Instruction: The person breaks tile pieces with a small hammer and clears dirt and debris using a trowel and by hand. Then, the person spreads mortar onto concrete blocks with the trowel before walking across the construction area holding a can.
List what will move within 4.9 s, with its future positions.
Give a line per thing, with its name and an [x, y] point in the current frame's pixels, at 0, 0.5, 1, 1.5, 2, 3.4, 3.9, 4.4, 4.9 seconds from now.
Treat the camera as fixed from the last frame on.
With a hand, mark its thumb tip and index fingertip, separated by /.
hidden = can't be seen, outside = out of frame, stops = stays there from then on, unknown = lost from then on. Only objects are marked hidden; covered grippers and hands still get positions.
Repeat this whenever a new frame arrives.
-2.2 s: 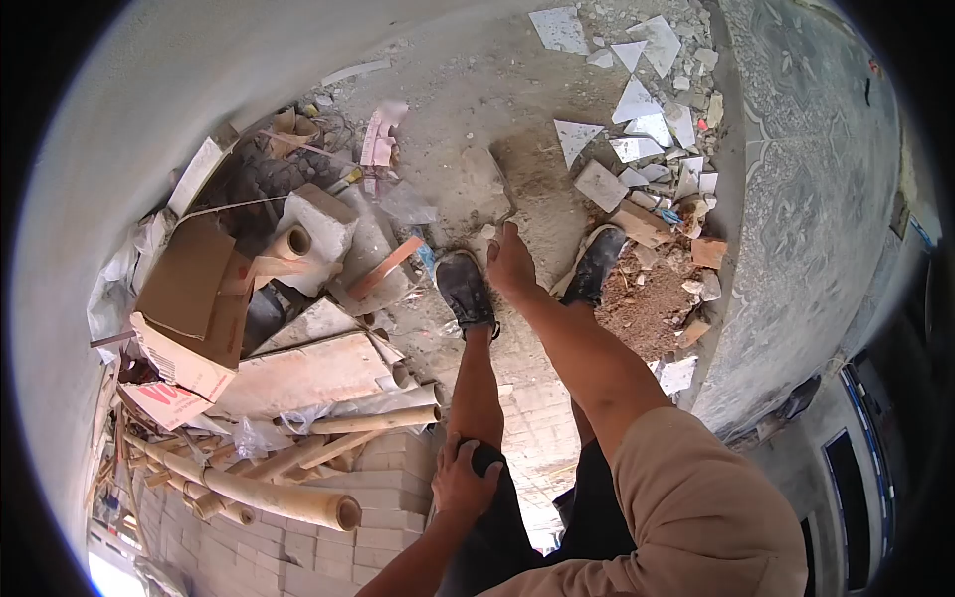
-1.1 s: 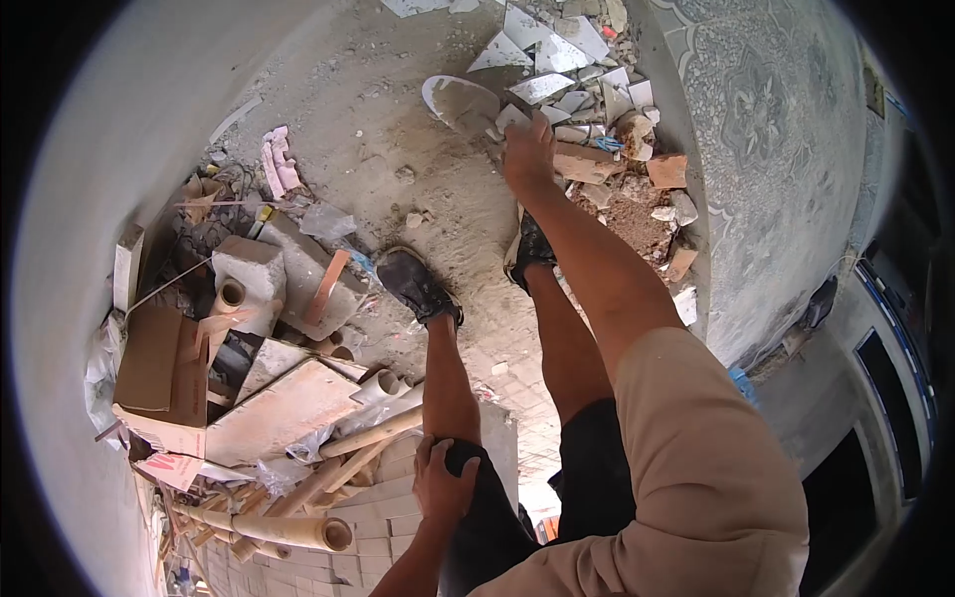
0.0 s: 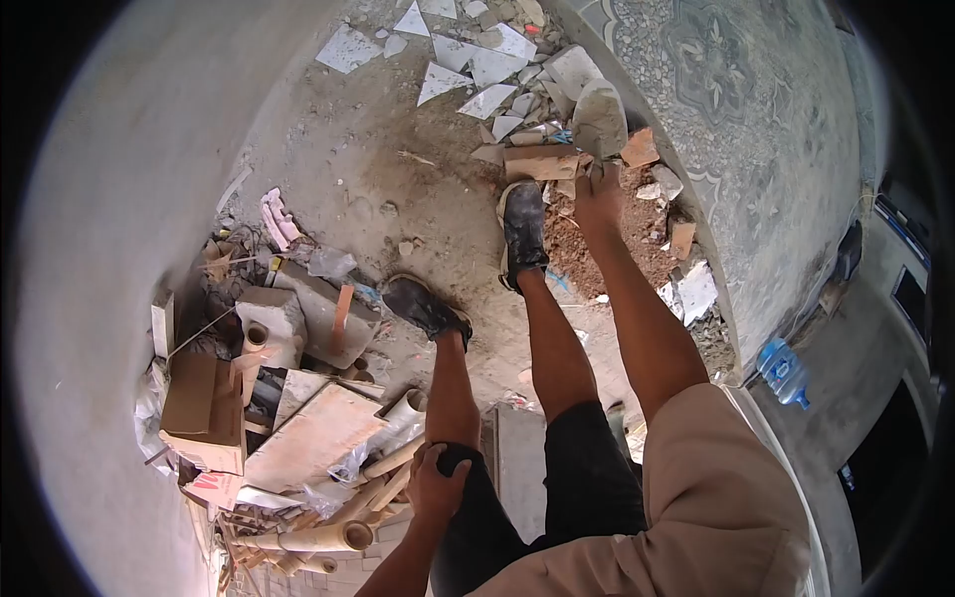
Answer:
metal trowel: [598, 127] [518, 137] [519, 137] [680, 205] [632, 177] [594, 112] [533, 64] [415, 138] [339, 128]
tan rectangular brick piece: [540, 161] [540, 161] [540, 161] [621, 202] [610, 125] stops
right hand: [579, 172]/[596, 165] [544, 195]/[547, 172] [551, 177]/[548, 151] [624, 217]/[634, 212] [600, 209]/[610, 216] [574, 158]/[592, 155] [574, 87]/[578, 74] [435, 157]/[442, 165] [365, 147]/[374, 155]

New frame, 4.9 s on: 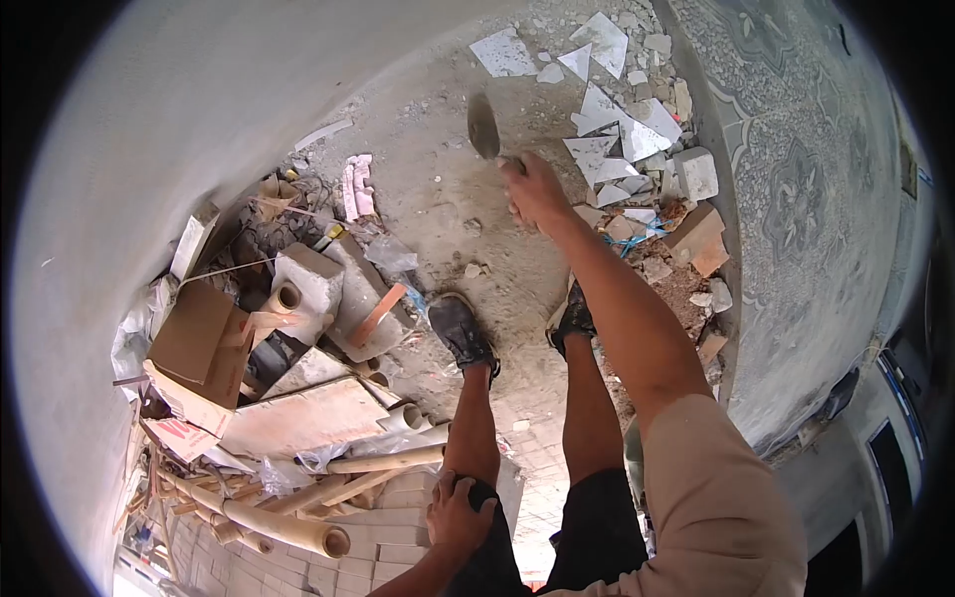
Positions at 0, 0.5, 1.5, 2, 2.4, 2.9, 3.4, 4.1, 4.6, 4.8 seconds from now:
metal trowel: [485, 131] [562, 65] [590, 130] [564, 183] [559, 217] [620, 246] [568, 298] [649, 392] [664, 547] [644, 574]
left hand: [492, 502]/[470, 482] [490, 501]/[469, 482] [484, 502]/[465, 483] [480, 505]/[461, 486] [478, 507]/[459, 487] [463, 505]/[442, 485] [465, 509]/[444, 487] [505, 514]/[482, 498] [532, 574]/[531, 541] [517, 581]/[522, 561]
right hand: [504, 163]/[506, 175] [555, 100]/[555, 116] [595, 181]/[600, 201] [585, 214]/[588, 231] [579, 234]/[582, 249] [632, 265]/[628, 280] [590, 319]/[597, 318] [643, 423]/[645, 425] [637, 565]/[636, 563] [606, 596]/[607, 590]

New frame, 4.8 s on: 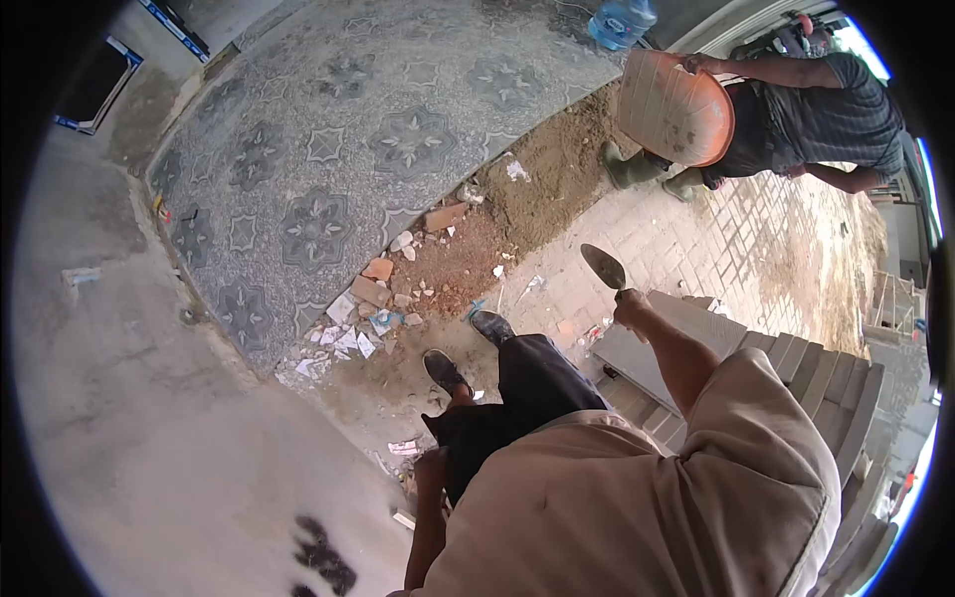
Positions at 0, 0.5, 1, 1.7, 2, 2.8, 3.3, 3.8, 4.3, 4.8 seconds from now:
metal trowel: [604, 269] [652, 376] [669, 373] [701, 339] [692, 348] [674, 388] [688, 386] [672, 380] [661, 351] [662, 353]
left hand: [447, 456]/[445, 450] [335, 454]/[333, 452] [366, 414]/[366, 413] [449, 448]/[452, 462] [423, 422]/[423, 428] [453, 436]/[446, 434] [435, 462]/[429, 459] [434, 489]/[429, 484] [452, 480]/[449, 475] [411, 407]/[413, 402]
right hand: [619, 317]/[619, 310] [632, 414]/[633, 412] [651, 405]/[653, 409] [687, 362]/[689, 369] [680, 365]/[680, 371] [657, 403]/[655, 417] [661, 412]/[662, 420] [651, 406]/[656, 411] [653, 377]/[655, 383] [651, 373]/[653, 378]

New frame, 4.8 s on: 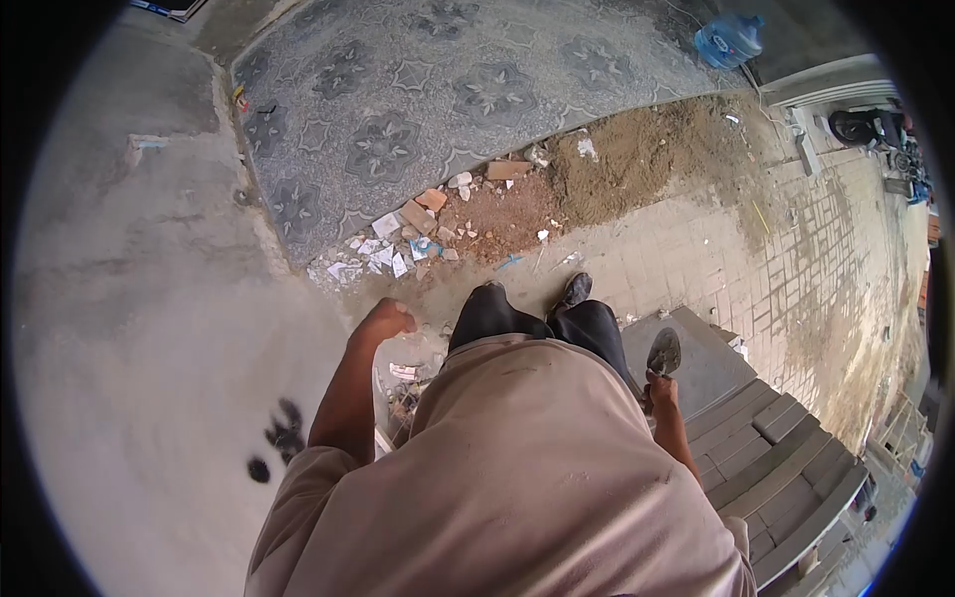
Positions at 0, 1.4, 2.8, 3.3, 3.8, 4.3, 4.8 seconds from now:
metal trowel: [662, 355] [723, 283] [766, 294] [816, 189] [814, 214] [823, 223] [837, 235]
left hand: [415, 318]/[418, 316] [554, 244]/[549, 243] [613, 139]/[604, 144] [715, 50]/[707, 52] [765, 52]/[757, 51] [748, 69]/[741, 69] [778, 111]/[772, 111]
right hand: [646, 371]/[647, 377] [715, 289]/[714, 302] [759, 293]/[759, 301] [814, 191]/[813, 198] [814, 217]/[814, 224] [823, 227]/[821, 232] [834, 232]/[833, 235]

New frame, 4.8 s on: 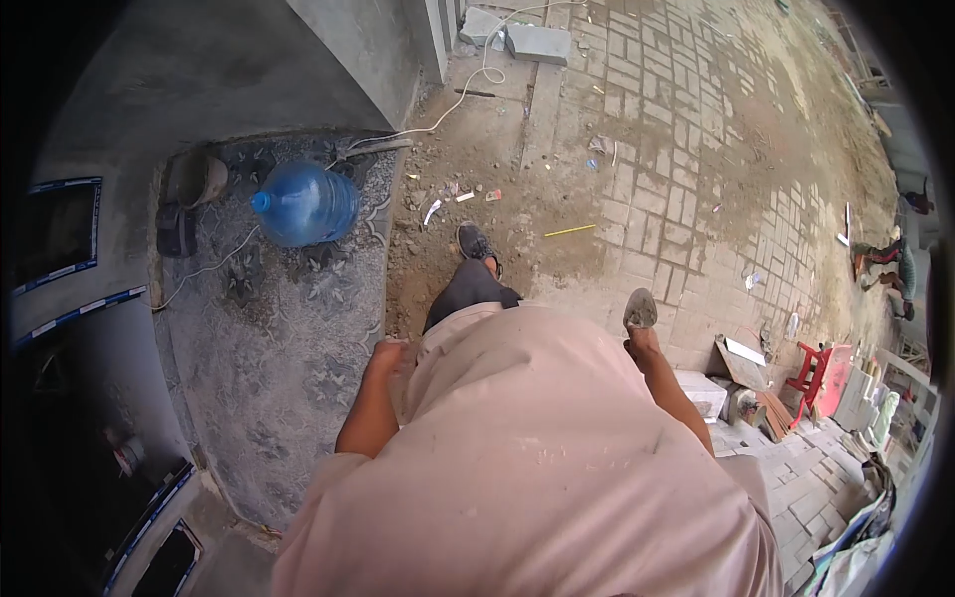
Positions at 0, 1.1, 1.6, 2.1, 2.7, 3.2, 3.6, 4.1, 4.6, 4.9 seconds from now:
metal trowel: [640, 312] [554, 114] [450, 154] [434, 191] [443, 165] [410, 232] [438, 207] [430, 202] [455, 122] [448, 97]
short wooden strip: hidden hidden hidden [423, 208] [439, 200] [409, 262] [389, 308] stops
left hand: [409, 346]/[409, 343] [521, 254]/[516, 261] [550, 290]/[528, 297] [550, 302]/[531, 309] [547, 306]/[529, 313] [539, 311]/[524, 319] [542, 313]/[529, 320] [545, 307]/[532, 315] [548, 300]/[533, 307] [549, 295]/[534, 302]
right hand: [630, 322]/[630, 331] [562, 129]/[568, 134] [464, 166]/[468, 164] [447, 209]/[452, 207] [438, 191]/[442, 187] [417, 257]/[420, 253] [442, 226]/[447, 224] [444, 221]/[449, 215] [460, 145]/[464, 139] [458, 113]/[459, 110]

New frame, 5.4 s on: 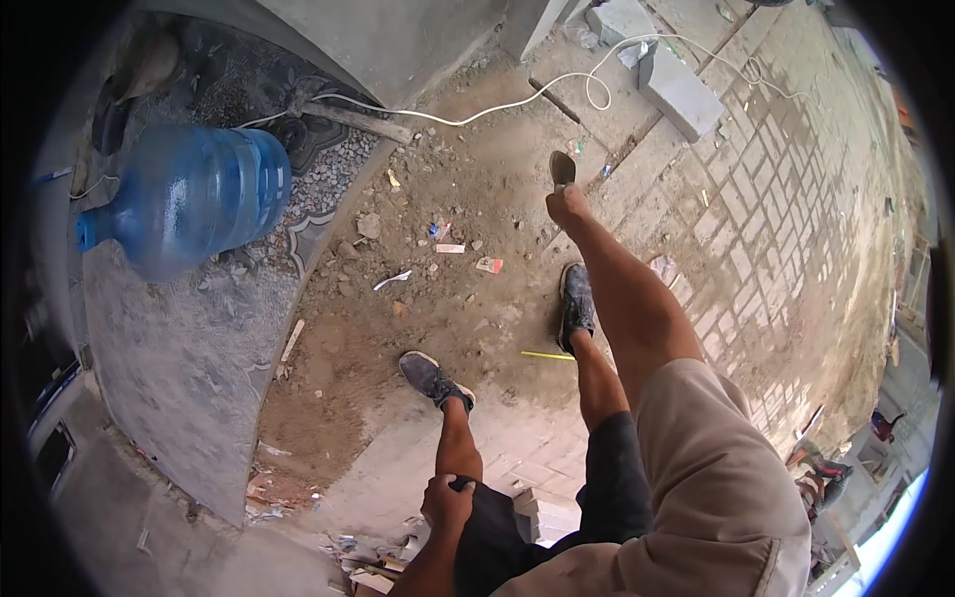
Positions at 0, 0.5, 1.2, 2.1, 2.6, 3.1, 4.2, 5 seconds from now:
metal trowel: [563, 172] [543, 276] [680, 330] [730, 332] [718, 454] [578, 569] [281, 549] [303, 511]
left hand: [471, 485]/[453, 480] [440, 498]/[446, 489] unknown
right hand: [549, 195]/[555, 193] [546, 320]/[550, 310] [675, 381]/[680, 383] [724, 375]/[731, 378] [710, 466]/[721, 474] [604, 558]/[617, 565] [285, 554]/[281, 546] [305, 510]/[307, 506]

